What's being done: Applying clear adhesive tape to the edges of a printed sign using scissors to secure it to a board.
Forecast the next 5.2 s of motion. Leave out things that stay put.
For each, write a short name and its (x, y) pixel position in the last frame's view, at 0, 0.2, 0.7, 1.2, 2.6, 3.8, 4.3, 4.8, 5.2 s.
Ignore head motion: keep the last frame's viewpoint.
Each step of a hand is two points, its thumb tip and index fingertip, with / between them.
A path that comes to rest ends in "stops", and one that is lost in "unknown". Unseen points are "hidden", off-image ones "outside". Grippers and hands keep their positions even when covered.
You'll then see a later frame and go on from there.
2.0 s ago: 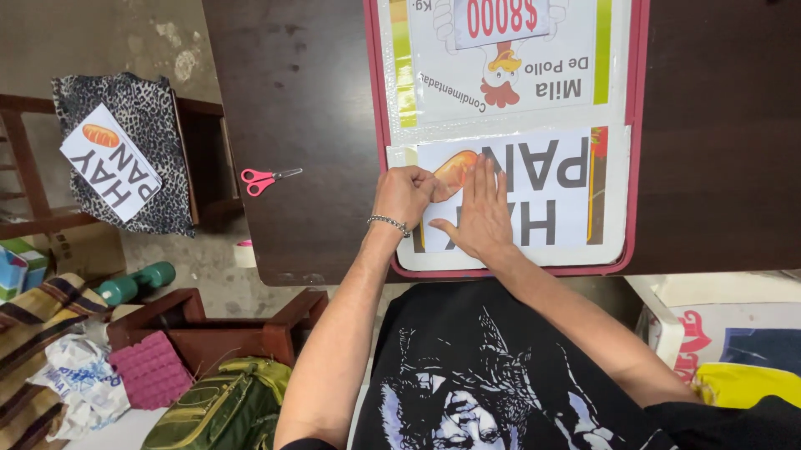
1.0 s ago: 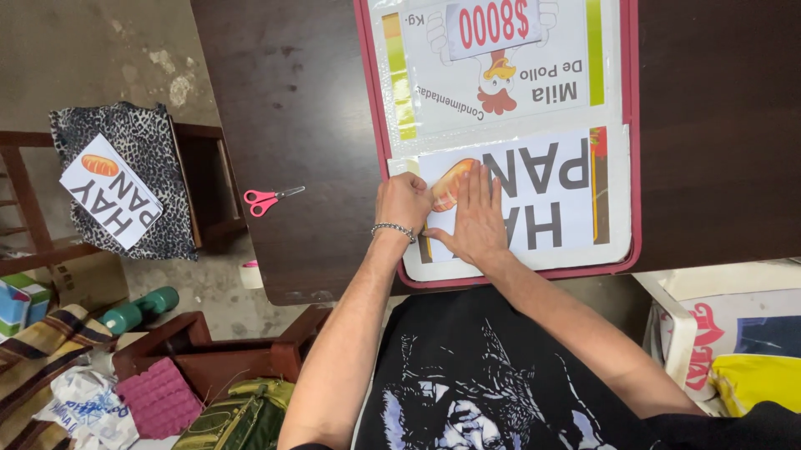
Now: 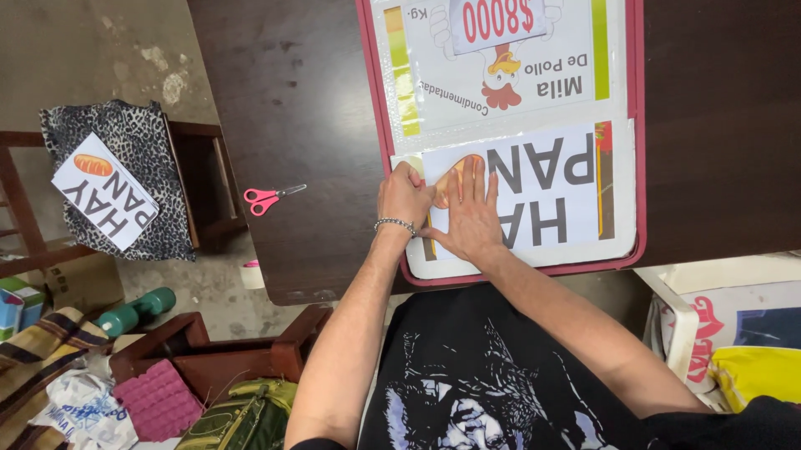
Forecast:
left hand: (430, 191)/(419, 188) (431, 190)/(418, 188) (418, 188)/(409, 187) (415, 189)/(404, 184) (489, 213)/(430, 179) (509, 248)/(443, 215) (527, 235)/(471, 196) (560, 230)/(501, 187) (585, 217)/(525, 175)
right hand: (418, 234)/(452, 171) (411, 237)/(446, 171) (403, 239)/(437, 174) (392, 241)/(429, 174) (601, 182)/(640, 130) (600, 182)/(630, 134) (601, 182)/(629, 136) (602, 178)/(630, 133) (609, 181)/(634, 140)

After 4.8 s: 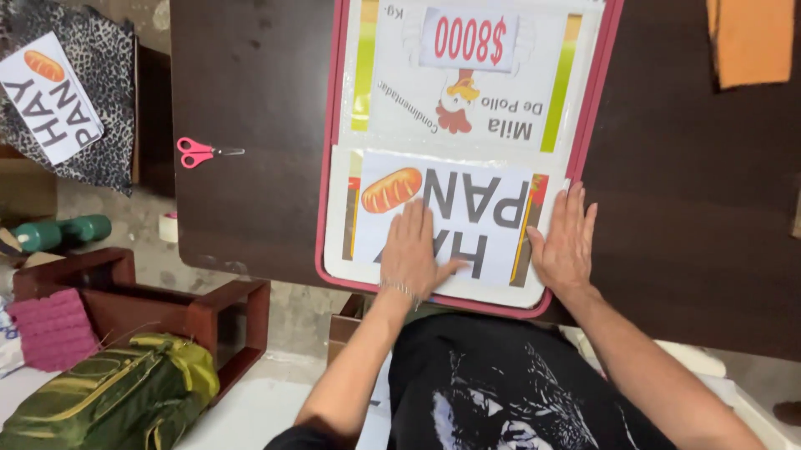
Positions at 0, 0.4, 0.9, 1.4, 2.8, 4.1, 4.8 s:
left hand: (471, 267)/(429, 210) (497, 260)/(455, 204) (525, 271)/(490, 208) (558, 282)/(523, 216) (468, 257)/(416, 219) (443, 247)/(400, 189) (428, 253)/(385, 195)
right hand: (526, 228)/(562, 193) (531, 233)/(563, 200) (549, 257)/(566, 221) stops

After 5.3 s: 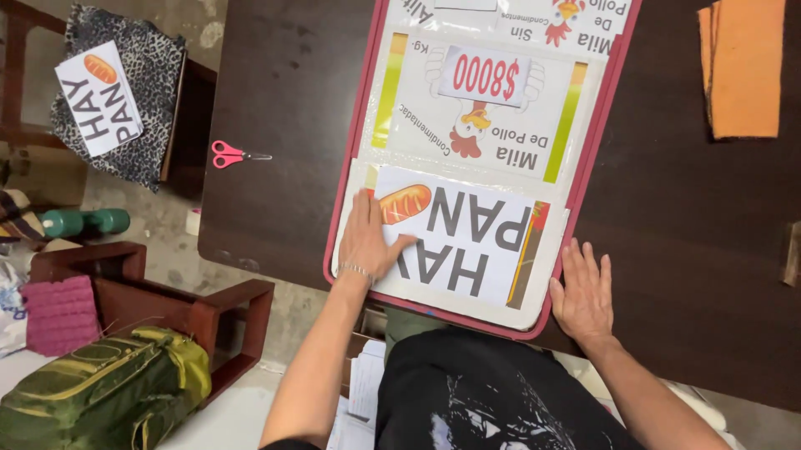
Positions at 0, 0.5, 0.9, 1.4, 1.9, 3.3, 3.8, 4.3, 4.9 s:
red-framed white sign board with printed posters: (473, 121) (473, 121) (473, 121) (473, 121) (473, 121) (473, 121) (473, 121) (473, 121) (455, 118)
left hand: (419, 239)/(375, 200) (528, 284)/(478, 236) (514, 268)/(466, 233) (560, 288)/(515, 229) (592, 307)/(560, 236) (423, 235)/(402, 188) (406, 245)/(375, 191) (404, 250)/(375, 203) (332, 269)/(331, 246)
right hand: (551, 280)/(565, 247) (549, 279)/(562, 247) (548, 280)/(563, 249) (550, 280)/(564, 249) (545, 286)/(561, 248) (492, 249)/(520, 221) (489, 261)/(532, 230) (493, 266)/(533, 232) (517, 304)/(547, 264)

